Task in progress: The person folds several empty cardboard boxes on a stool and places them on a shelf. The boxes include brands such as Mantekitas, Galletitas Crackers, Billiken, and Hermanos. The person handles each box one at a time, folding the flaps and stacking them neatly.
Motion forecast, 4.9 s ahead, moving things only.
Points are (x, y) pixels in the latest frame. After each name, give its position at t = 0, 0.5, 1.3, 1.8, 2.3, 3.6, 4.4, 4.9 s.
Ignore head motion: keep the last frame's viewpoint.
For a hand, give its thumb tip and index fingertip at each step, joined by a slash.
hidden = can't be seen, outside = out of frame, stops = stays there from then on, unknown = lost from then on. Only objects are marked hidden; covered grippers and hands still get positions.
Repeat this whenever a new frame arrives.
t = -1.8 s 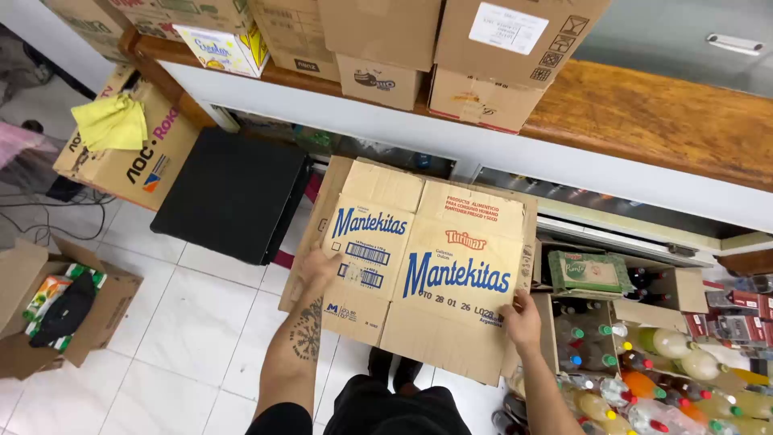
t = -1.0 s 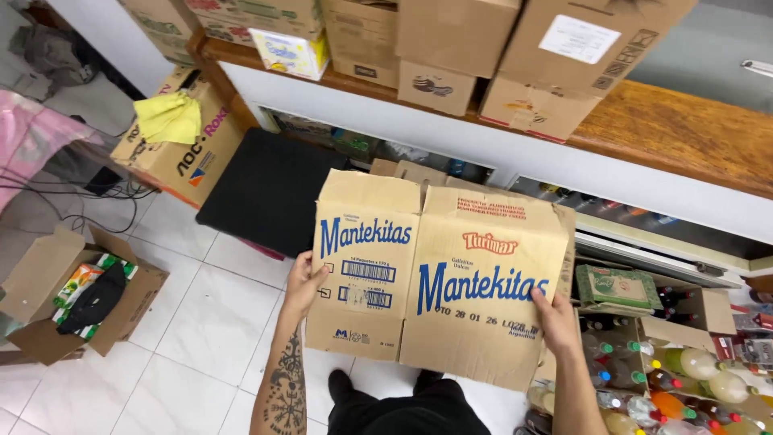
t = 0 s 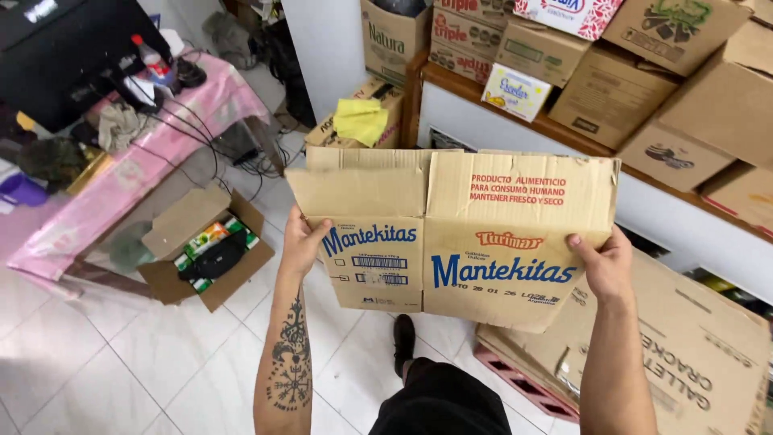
Mantekitas cardboard box: (453, 238) (446, 169) (421, 138) (426, 150) (438, 150) (429, 128) (424, 124) (431, 144)
left hand: (332, 218)/(317, 198) (351, 142)/(345, 124) (353, 107)/(350, 73) (380, 129)/(385, 110) (399, 110)/(396, 103) (403, 84)/(402, 87) (400, 76)/(401, 81) (413, 91)/(414, 104)
right hand: (563, 232)/(577, 226) (534, 193)/(544, 179) (468, 203)/(501, 200) (445, 199)/(482, 202) (467, 161)/(483, 143) (439, 206)/(462, 205) (437, 194)/(448, 191) (445, 165)/(460, 171)

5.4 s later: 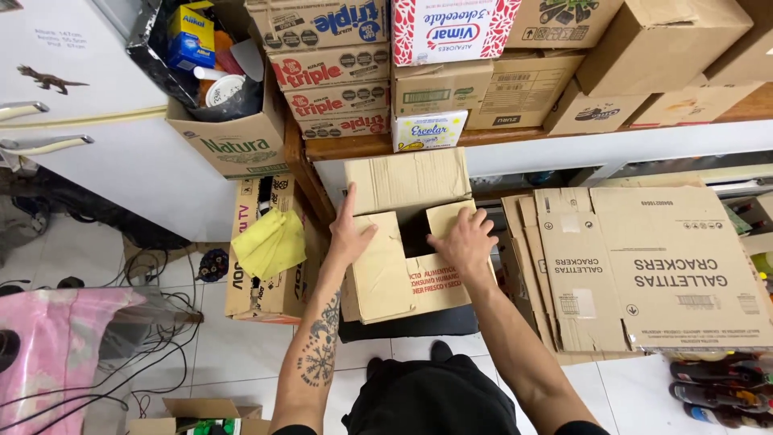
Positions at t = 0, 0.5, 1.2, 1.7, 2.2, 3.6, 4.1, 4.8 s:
Mantekitas cardboard box: (408, 239) (406, 270) (402, 274) (397, 273) (395, 273) (403, 273) (402, 262) (408, 265)
left hand: (375, 226)/(353, 180) (366, 237)/(369, 231) (343, 274)/(365, 244) (429, 291)/(403, 277) (398, 283)/(383, 258) (323, 264)/(344, 274) (325, 267)/(346, 263) (358, 247)/(358, 213)
right hand: (422, 236)/(465, 218) (434, 236)/(456, 237) (450, 215)/(454, 223) (437, 222)/(446, 225) (419, 264)/(429, 240) (485, 243)/(457, 243) (443, 307)/(460, 259) (451, 294)/(456, 253)

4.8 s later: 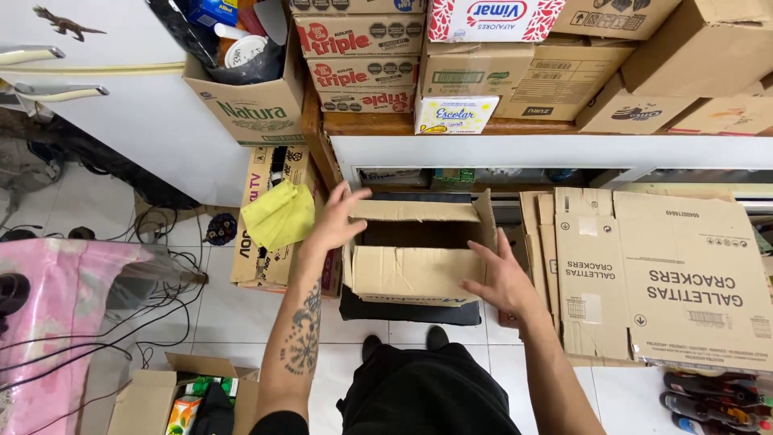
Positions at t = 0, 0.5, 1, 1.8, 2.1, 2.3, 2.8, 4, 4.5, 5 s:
Mantekitas cardboard box: (417, 251) (417, 247) (411, 244) (419, 258) (419, 257) (421, 259) (422, 264) (423, 266) (422, 265) (429, 276)
left hand: (367, 227)/(371, 192) (377, 198)/(376, 197) (373, 188)/(363, 187) (386, 195)/(377, 190) (402, 201)/(373, 194) (381, 200)/(366, 207) (384, 247)/(374, 231) (405, 236)/(402, 217) (394, 277)/(370, 250) (394, 287)/(375, 247)
right hand: (457, 286)/(468, 244) (464, 276)/(473, 256) (465, 304)/(477, 302) (443, 262)/(461, 251) (427, 256)/(463, 235) (439, 250)/(465, 227) (478, 255)/(488, 233) (453, 264)/(454, 246) (452, 259)/(483, 247) (460, 270)/(495, 271)

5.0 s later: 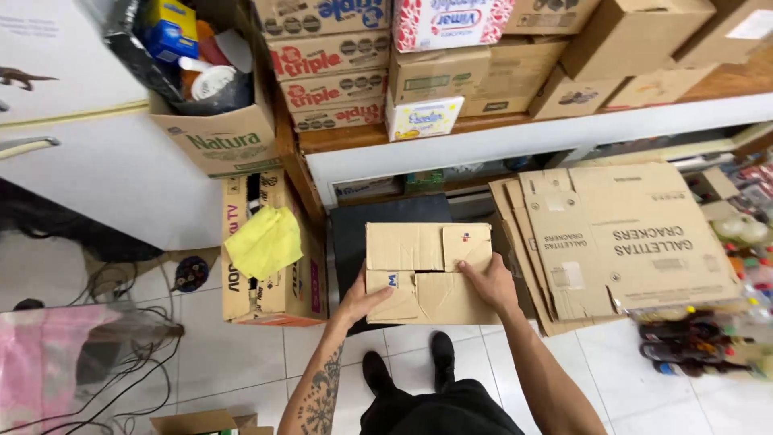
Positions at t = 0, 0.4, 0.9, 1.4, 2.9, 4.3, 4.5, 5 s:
Mantekitas cardboard box: (430, 273) (459, 256) (634, 243) (755, 219) (758, 42) (721, 58) stops
Galletitas Crackers cardboard box: (626, 242) (626, 242) (626, 242) (626, 242) (626, 242) (626, 242) (545, 259) (552, 249)
left hand: (402, 289)/(372, 256) (389, 244)/(390, 236) (614, 245)/(604, 213) (761, 204)/(735, 170) outside/(757, 96) (694, 254)/(666, 255) (639, 274)/(612, 271) (587, 288)/(545, 281)
right hand: (458, 262)/(487, 258) (577, 287)/(549, 262) (759, 375)/(738, 300) outside outside (711, 188)/(705, 186) (699, 244)/(688, 234) (698, 260)/(703, 238)

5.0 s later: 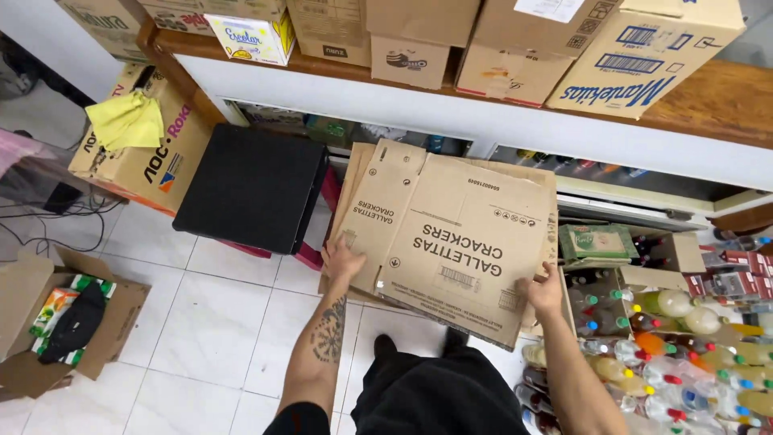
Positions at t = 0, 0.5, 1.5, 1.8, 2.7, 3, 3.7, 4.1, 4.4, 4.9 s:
Galletitas Crackers cardboard box: (444, 239) (438, 256) (272, 227) (268, 229) (272, 182) (273, 178) (271, 174) (275, 174) (281, 176) (271, 187)
left hand: (370, 252)/(343, 234) (346, 252)/(332, 258) (123, 325)/(101, 315) (110, 301)/(87, 285) (67, 122)/(86, 104) (83, 81)/(85, 57) (90, 95)/(114, 67) (107, 104)/(125, 64) (156, 112)/(128, 65) (155, 137)/(147, 135)
right hand: (519, 278)/(544, 261) (525, 280)/(528, 261) (326, 231)/(322, 211) (292, 195)/(295, 182) (283, 183)/(301, 163) (254, 195)/(288, 169) (221, 155)/(235, 151) (232, 143)/(249, 139) (235, 134)/(267, 127) (240, 137)/(250, 148)

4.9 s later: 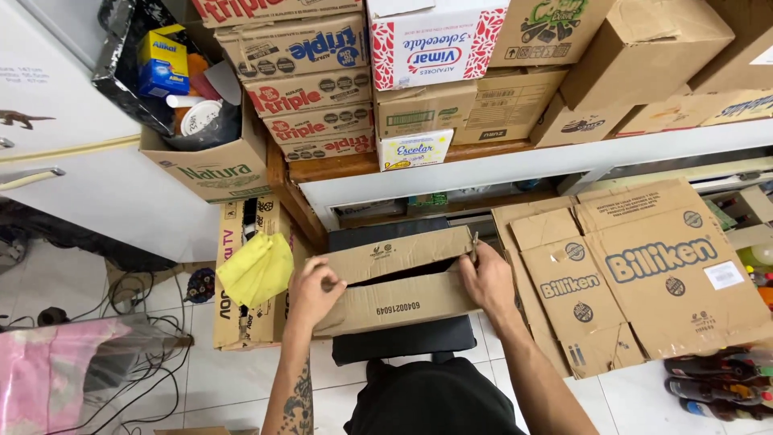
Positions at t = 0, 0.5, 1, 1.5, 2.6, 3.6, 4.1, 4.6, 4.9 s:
Galletitas Crackers cardboard box: (393, 280) (396, 285) (413, 285) (405, 287) (414, 268) (400, 279) (391, 278) (395, 271) (396, 272)
left hand: (346, 285)/(334, 285) (442, 264)/(415, 239) (382, 246)/(379, 237) (310, 269)/(321, 289) (314, 273)/(329, 269) (323, 281)/(334, 276) (315, 278)/(325, 240) (328, 269)/(322, 243) (352, 258)/(334, 246)
right hand: (461, 258)/(471, 266) (473, 264)/(475, 263) (464, 268)/(480, 228) (501, 245)/(480, 256) (497, 284)/(495, 266) (469, 298)/(473, 274) (465, 328)/(480, 312) (440, 266)/(470, 260) (440, 260)/(467, 249)

